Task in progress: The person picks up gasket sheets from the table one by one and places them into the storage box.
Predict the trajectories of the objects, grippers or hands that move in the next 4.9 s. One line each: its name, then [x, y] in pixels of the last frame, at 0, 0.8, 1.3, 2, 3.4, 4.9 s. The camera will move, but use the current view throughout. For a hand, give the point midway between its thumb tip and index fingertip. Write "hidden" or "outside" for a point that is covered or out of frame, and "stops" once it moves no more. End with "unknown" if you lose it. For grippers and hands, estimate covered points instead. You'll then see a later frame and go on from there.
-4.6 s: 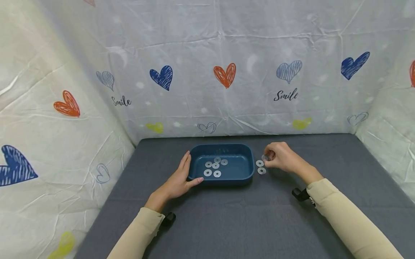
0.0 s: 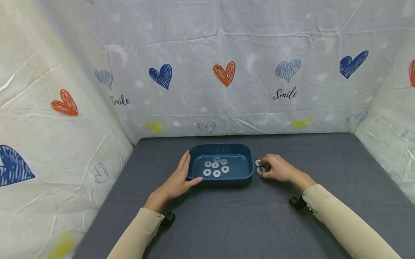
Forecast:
small silver ring gasket: [261, 170] [260, 170] [260, 171] [260, 168] [255, 158] [231, 161]
right hand: [246, 168] [246, 169] [246, 169] [247, 168] [240, 158] [218, 161]

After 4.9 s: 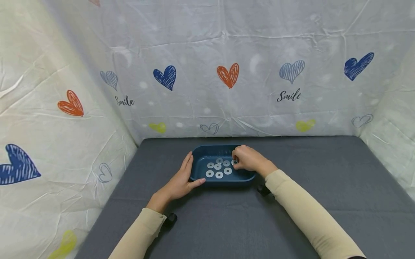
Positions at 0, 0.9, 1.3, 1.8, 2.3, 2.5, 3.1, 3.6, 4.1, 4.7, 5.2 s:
right hand: [221, 163] [224, 156] [235, 158] [244, 160] [247, 162] [247, 163] [248, 164] [247, 165] [248, 163] [251, 161] [250, 160]

